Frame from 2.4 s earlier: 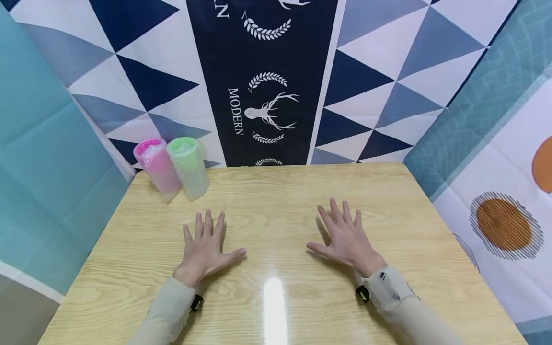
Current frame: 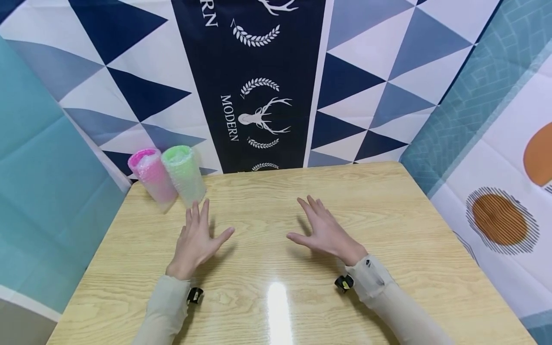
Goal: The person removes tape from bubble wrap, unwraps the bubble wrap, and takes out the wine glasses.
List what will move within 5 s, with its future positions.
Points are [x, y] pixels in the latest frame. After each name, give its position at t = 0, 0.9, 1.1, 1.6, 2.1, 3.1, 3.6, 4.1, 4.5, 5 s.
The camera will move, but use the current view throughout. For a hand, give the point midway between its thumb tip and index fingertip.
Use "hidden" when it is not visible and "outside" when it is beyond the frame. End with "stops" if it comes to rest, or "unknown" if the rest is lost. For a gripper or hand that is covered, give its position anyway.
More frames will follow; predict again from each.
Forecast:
green plastic glass: [184, 174] [184, 174] [184, 174] [184, 174] [184, 174] [184, 174] [188, 171] [190, 174] [192, 175] [205, 184]
clear bubble wrap sheet: [186, 181] [186, 181] [186, 181] [186, 181] [186, 181] [186, 181] [191, 182] [192, 182] [194, 184] [207, 193]
left hand: [228, 213] [217, 201] [213, 195] [204, 181] [196, 172] [199, 168] [196, 163] [193, 163] [194, 166] [206, 177]

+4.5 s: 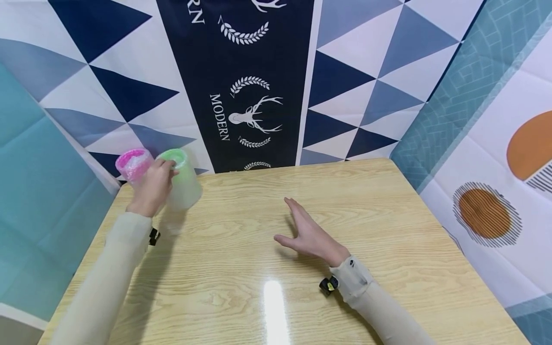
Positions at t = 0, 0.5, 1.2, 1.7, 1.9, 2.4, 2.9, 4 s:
green plastic glass: [181, 177] [195, 187] [211, 196] [223, 204] [228, 207] [238, 213] [246, 217] [254, 224]
clear bubble wrap sheet: [184, 187] [198, 196] [212, 206] [222, 214] [227, 218] [237, 224] [244, 229] [252, 237]
left hand: [184, 167] [196, 178] [212, 190] [225, 201] [230, 204] [240, 211] [247, 214] [261, 223]
right hand: [289, 217] [288, 214] [284, 210] [280, 206] [277, 205] [272, 204] stops

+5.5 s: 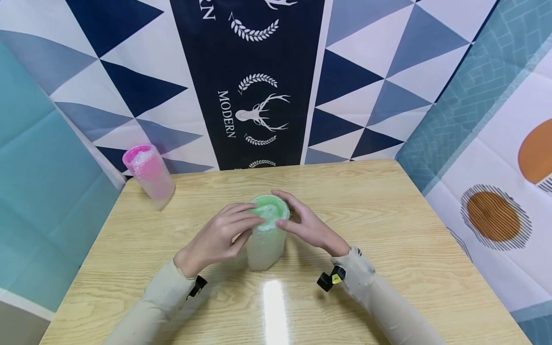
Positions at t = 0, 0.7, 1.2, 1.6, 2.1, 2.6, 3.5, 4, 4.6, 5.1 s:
clear bubble wrap sheet: [267, 241] [276, 242] [276, 243] [276, 243] [275, 240] [273, 234] [272, 231] stops
left hand: [267, 226] [279, 228] [276, 229] [271, 227] [272, 228] [273, 224] stops
right hand: [282, 205] [282, 209] [279, 215] [280, 215] [282, 214] [285, 209] [283, 212] [287, 212] [290, 209] [295, 208]

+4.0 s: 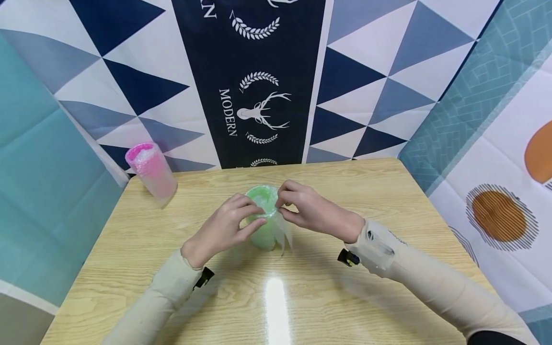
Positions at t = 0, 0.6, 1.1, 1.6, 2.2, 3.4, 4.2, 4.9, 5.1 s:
right hand: [287, 210] [291, 207] [296, 207] [298, 205] [273, 205] [290, 209] [309, 204] [300, 204] [289, 204]

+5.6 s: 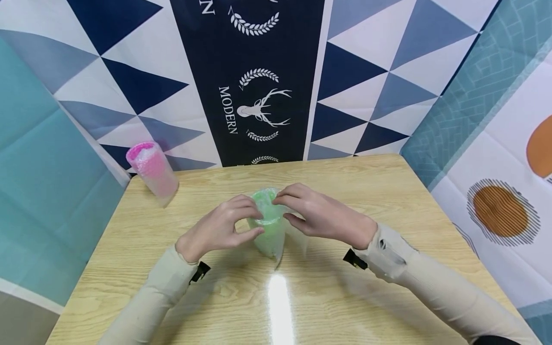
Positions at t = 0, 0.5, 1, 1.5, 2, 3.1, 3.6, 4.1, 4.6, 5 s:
clear bubble wrap sheet: [274, 230] [274, 232] [274, 230] [274, 226] [275, 223] [277, 218] [277, 218] [272, 229] [270, 228] [270, 223]
right hand: [288, 211] [287, 211] [288, 211] [291, 211] [296, 210] [305, 205] [289, 199] [284, 204] [283, 203] [288, 205]

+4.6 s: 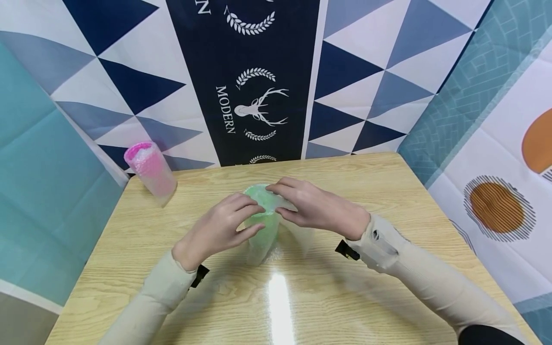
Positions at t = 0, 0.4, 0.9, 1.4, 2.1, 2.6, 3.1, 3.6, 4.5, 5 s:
clear bubble wrap sheet: [267, 226] [267, 221] [271, 216] [272, 212] [271, 211] [271, 212] [263, 222] [268, 221] [271, 215] [272, 213]
left hand: [273, 219] [269, 216] [266, 215] stops
right hand: [280, 201] [285, 203] [293, 203] [303, 199] [300, 190] [291, 186] [275, 209] [286, 202] [305, 202] [309, 199]

